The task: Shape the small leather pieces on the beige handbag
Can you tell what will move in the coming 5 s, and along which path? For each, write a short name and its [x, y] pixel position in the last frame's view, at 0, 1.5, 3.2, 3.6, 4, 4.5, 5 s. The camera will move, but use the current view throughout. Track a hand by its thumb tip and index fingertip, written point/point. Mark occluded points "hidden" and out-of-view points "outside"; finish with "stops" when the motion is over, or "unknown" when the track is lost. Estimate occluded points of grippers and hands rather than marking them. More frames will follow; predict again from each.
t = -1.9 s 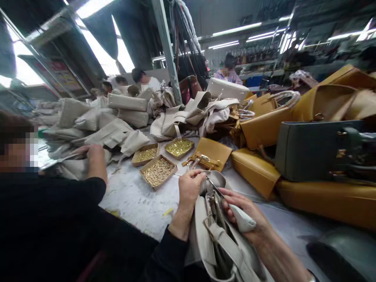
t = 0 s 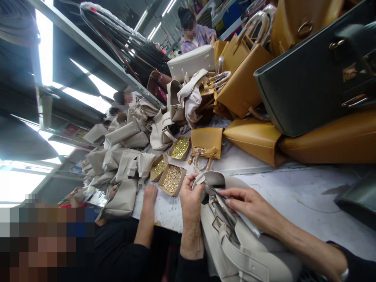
beige handbag with buckle strap: [235, 239] [232, 239] [229, 237] [231, 237] [230, 235] [226, 235] [229, 229]
metal snips with white-wrapped handle: [236, 211] [211, 187] [229, 199] [228, 193] [227, 188] [203, 173] [210, 161]
right hand: [226, 203]/[214, 195] [218, 197]/[208, 191] [215, 191]/[210, 185] unknown

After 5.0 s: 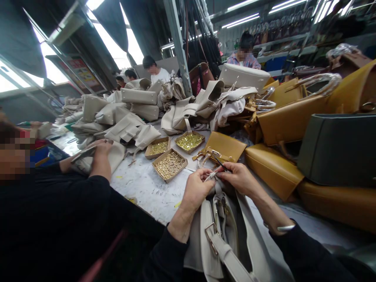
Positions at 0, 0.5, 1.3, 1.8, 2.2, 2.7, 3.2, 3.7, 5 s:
beige handbag with buckle strap: [228, 237] [228, 239] [225, 234] [223, 232] [221, 230] [219, 228] [222, 235] [222, 233] [208, 260]
metal snips with white-wrapped handle: [223, 166] [223, 167] [207, 153] [155, 190] [157, 193] [157, 193] [157, 193] hidden hidden
right hand: [217, 174]/[216, 175] [216, 175]/[215, 175] [196, 146]/[190, 144] [143, 193]/[147, 188] [128, 182]/[133, 175] [218, 180]/[211, 170] [216, 186]/[212, 182] [216, 189]/[213, 185] [224, 237]/[213, 230]

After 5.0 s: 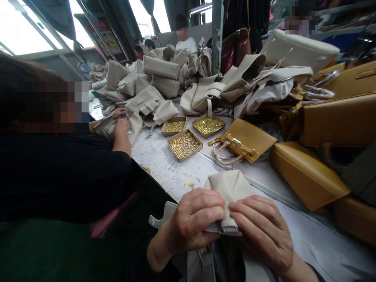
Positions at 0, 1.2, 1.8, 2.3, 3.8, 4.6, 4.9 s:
beige handbag with buckle strap: [222, 247] [220, 244] [224, 237] [222, 227] [225, 222] [228, 227] [227, 231]
left hand: [229, 232]/[229, 219] [215, 205]/[217, 200] [215, 200]/[220, 195] [220, 173]/[220, 171] [230, 173]/[224, 170] [219, 175]/[223, 165] [217, 174]/[222, 163]
right hand: [241, 229]/[229, 219] [220, 207]/[218, 199] [223, 201]/[219, 193] [226, 176]/[223, 168] [230, 173]/[227, 168] stops

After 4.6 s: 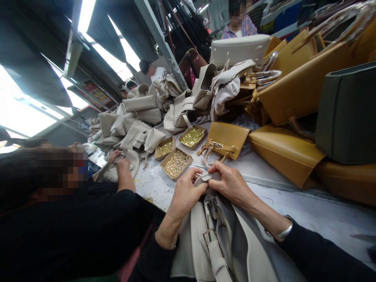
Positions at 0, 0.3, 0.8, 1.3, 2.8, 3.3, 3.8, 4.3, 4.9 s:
beige handbag with buckle strap: [222, 235] [222, 239] [221, 236] [221, 235] [224, 226] [223, 233] [221, 237] [219, 235] [215, 234]
left hand: [204, 185]/[205, 174] [202, 184]/[204, 172] [207, 181]/[207, 173] [210, 181]/[208, 173] [204, 179]/[200, 175] [196, 188]/[201, 188] [208, 188]/[200, 192] [203, 189]/[198, 194] [200, 189]/[198, 193]
right hand: [212, 181]/[210, 174] [212, 182]/[209, 174] [211, 179]/[211, 174] [212, 180]/[212, 173] [211, 182]/[209, 174] [212, 181]/[209, 173] [210, 183]/[208, 177] [209, 185]/[207, 179] [208, 188]/[206, 181]

